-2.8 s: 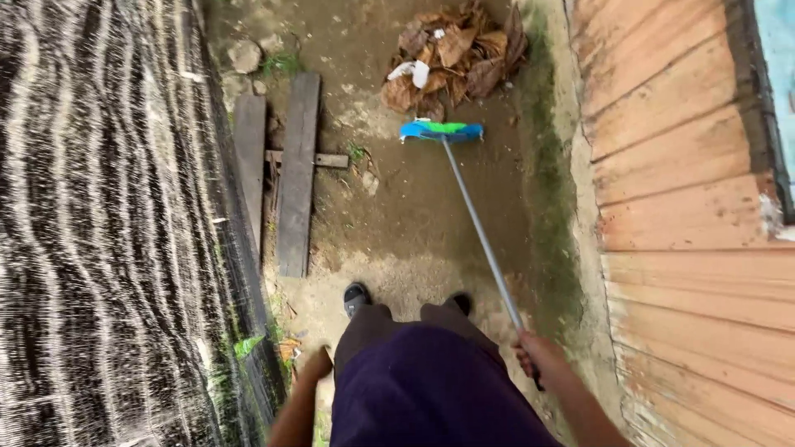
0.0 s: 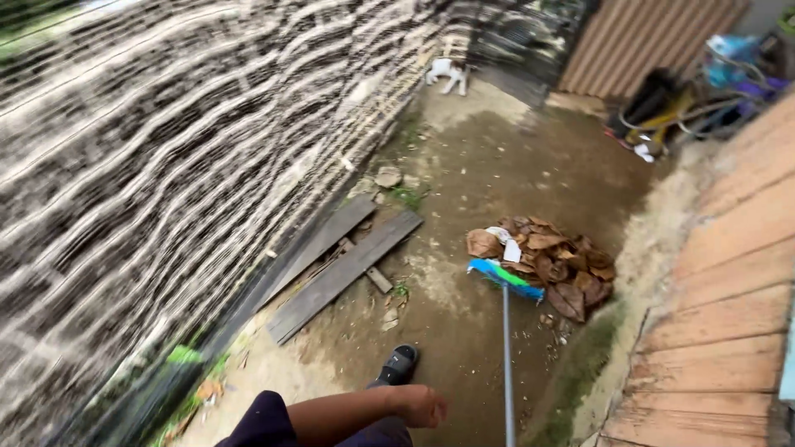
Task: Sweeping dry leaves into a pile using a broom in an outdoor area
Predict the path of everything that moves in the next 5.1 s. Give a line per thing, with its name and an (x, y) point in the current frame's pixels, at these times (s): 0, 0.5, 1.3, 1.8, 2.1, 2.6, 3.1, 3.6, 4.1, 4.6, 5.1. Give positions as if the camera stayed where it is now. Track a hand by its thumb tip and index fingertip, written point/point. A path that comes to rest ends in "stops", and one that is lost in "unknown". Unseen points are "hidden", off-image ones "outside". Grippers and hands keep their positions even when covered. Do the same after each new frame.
blue and green broom with gray handle: hidden hidden (453, 332) (486, 378) (477, 432) (540, 339) (499, 286) (508, 267) (523, 306) (544, 300) (548, 307)
pile of dry brown leaves with paper scraps: (547, 261) (547, 261) (547, 261) (547, 261) (547, 261) (503, 236) (584, 210) stops
left hand: (434, 422)/(442, 422) (407, 441)/(416, 433) (261, 421)/(269, 415) (282, 404)/(288, 401) (313, 386)/(321, 382) (370, 337)/(371, 334) (399, 296)/(396, 298) (420, 243)/(423, 246) (466, 287)/(470, 287) (528, 326)/(527, 327) (544, 341)/(544, 342)

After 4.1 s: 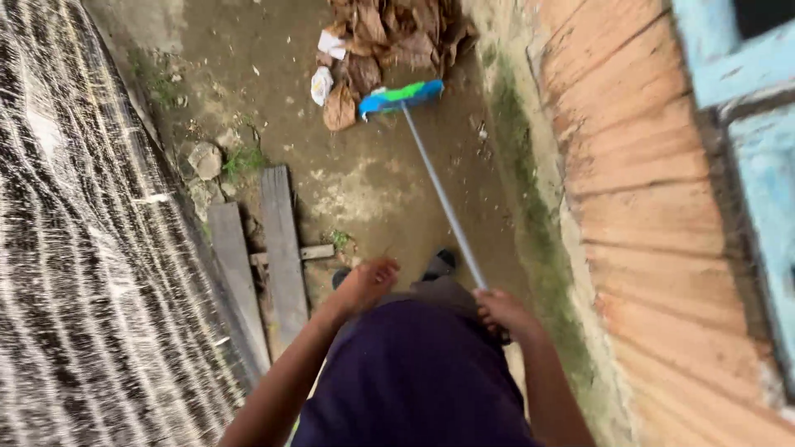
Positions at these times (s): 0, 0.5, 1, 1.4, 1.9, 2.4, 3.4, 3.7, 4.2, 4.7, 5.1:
blue and green broom with gray handle: (443, 201) (456, 190) (465, 191) (460, 188) (461, 192) (459, 192) (457, 189) (476, 193) (487, 179) (448, 93) (401, 112)
pile of dry brown leaves with paper scraps: (388, 43) (388, 43) (388, 43) (388, 43) (388, 43) (388, 43) (388, 43) (388, 43) (388, 43) (345, 38) (374, 12)
left hand: (396, 276)/(398, 266) (474, 264)/(472, 257) (496, 261)/(495, 255) (476, 263)/(477, 259) (478, 268)/(478, 264) (475, 271)/(476, 267) (476, 266)/(477, 264) (472, 268)/(472, 266) (461, 248)/(462, 247) (429, 223)/(431, 222) (434, 208)/(434, 206)
right hand: (476, 292)/(479, 299) (486, 270)/(488, 285) (499, 270)/(501, 287) (490, 278)/(498, 293) (489, 279)/(498, 295) (486, 280)/(494, 297) (497, 274)/(494, 294) (540, 289)/(541, 303) (563, 292)/(568, 321) (520, 213)/(526, 239) (506, 197)/(523, 210)

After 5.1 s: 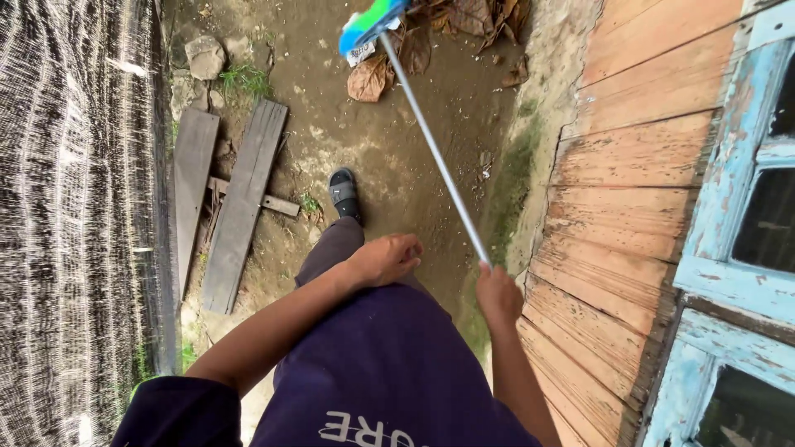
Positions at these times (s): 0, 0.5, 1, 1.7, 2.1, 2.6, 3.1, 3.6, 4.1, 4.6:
blue and green broom with gray handle: (429, 139) (483, 192) (443, 222) (425, 56) (434, 50) outside outside outside outside outside
pile of dry brown leaves with paper scraps: (441, 25) (441, 25) (478, 28) outside outside stops
left hand: (417, 259)/(418, 254) (428, 285)/(428, 281) (412, 303)/(412, 298) (365, 199)/(367, 195) (327, 144)/(330, 140) outside outside outside outside outside
right hand: (483, 269)/(489, 284) (512, 341)/(508, 359) (463, 338)/(454, 362) (461, 178)/(456, 205) (511, 152)/(518, 177) (517, 20)/(515, 64) outside outside outside outside

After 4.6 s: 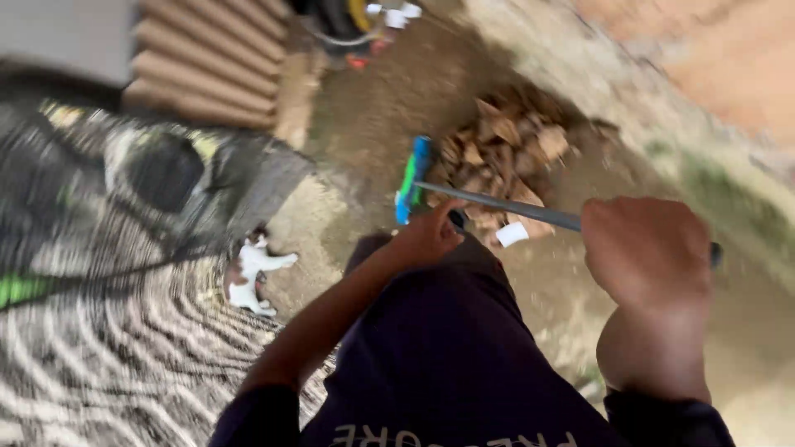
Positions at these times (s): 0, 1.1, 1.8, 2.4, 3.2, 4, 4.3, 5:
blue and green broom with gray handle: (503, 205) (490, 101) (335, 119) (430, 120) (458, 89) (423, 135) (371, 152) (458, 168)
pile of dry brown leaves with paper scraps: (499, 159) (499, 159) (499, 159) (624, 109) (630, 117) (604, 138) (612, 151) (656, 112)
left hand: (461, 236)/(462, 210) (461, 138)/(466, 146) (252, 109)/(254, 117) (320, 80)/(351, 93) (373, 61)/(392, 70) (359, 81)/(359, 101) (432, 60)/(442, 78) (459, 36)/(467, 48)
right hand: (626, 243)/(624, 270) (369, 246)/(421, 240) (96, 94)/(144, 116) (192, 6)/(197, 43) outside (235, 12)/outside (225, 80)/(190, 64) (313, 115)/(284, 114)

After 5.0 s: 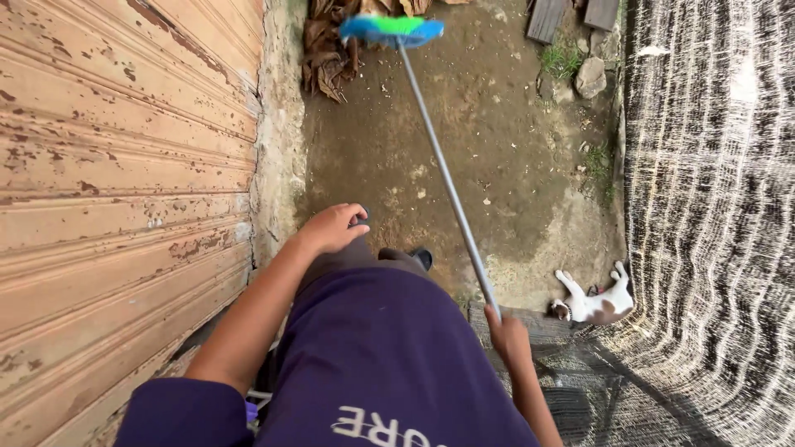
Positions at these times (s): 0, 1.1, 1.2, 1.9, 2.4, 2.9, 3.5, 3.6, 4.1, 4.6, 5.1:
blue and green broom with gray handle: (445, 171) (410, 116) (418, 129) (445, 29) (434, 110) (391, 4) (471, 42) (471, 52) outside (427, 98) (412, 99)
pile of dry brown leaves with paper scraps: (348, 43) hidden hidden outside outside outside outside stops
left hand: (366, 231)/(365, 220) (330, 211)/(332, 205) (339, 201)/(341, 197) (351, 113)/(349, 109) (358, 75)/(357, 77) (324, 10)/(325, 12) (335, 33)/(336, 34) (328, 47)/(329, 47) (317, 56)/(318, 55) (370, 100)/(369, 99) (360, 88)/(359, 90)
right hand: (482, 307)/(489, 331) (444, 256)/(452, 283) (452, 280)/(460, 308) (478, 138)/(478, 165) (511, 235)/(523, 265) (421, 110)/(431, 147) (500, 173)/(499, 208) (501, 166)/(497, 195) (441, 77)/(425, 100) (451, 203)/(452, 225) (438, 221)/(435, 250)

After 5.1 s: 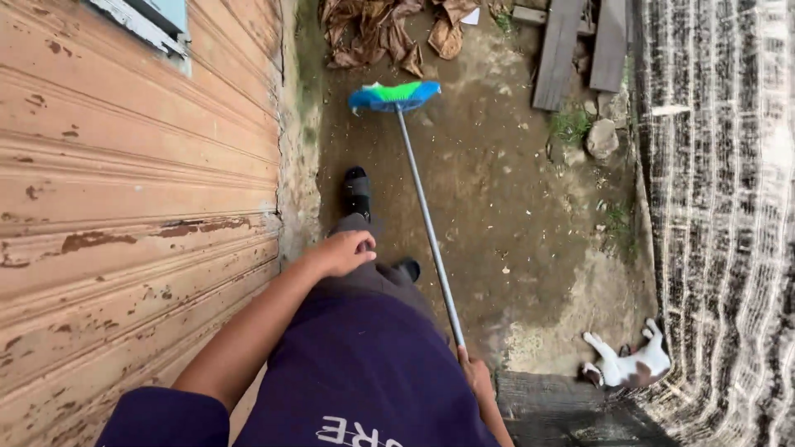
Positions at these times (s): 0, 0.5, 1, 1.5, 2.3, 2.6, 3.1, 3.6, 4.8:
blue and green broom with gray handle: (425, 214) (400, 72) (455, 107) (474, 32) (427, 86) (403, 51) (437, 28) (462, 95) outside
pile of dry brown leaves with paper scraps: (388, 27) outside outside outside outside outside outside outside outside
left hand: (375, 253)/(374, 248) (343, 197)/(345, 194) (351, 121)/(352, 121) (378, 80)/(375, 83) (388, 4)/(388, 11) (356, 5)/(354, 9) (366, 28)/(364, 33) (376, 54)/(374, 57) outside
right hand: (459, 342)/(458, 367) (438, 187)/(429, 197) (517, 258)/(519, 282) (527, 146)/(533, 177) (510, 195)/(517, 235) (451, 135)/(447, 170) (467, 105)/(465, 133) (480, 217)/(476, 243) outside

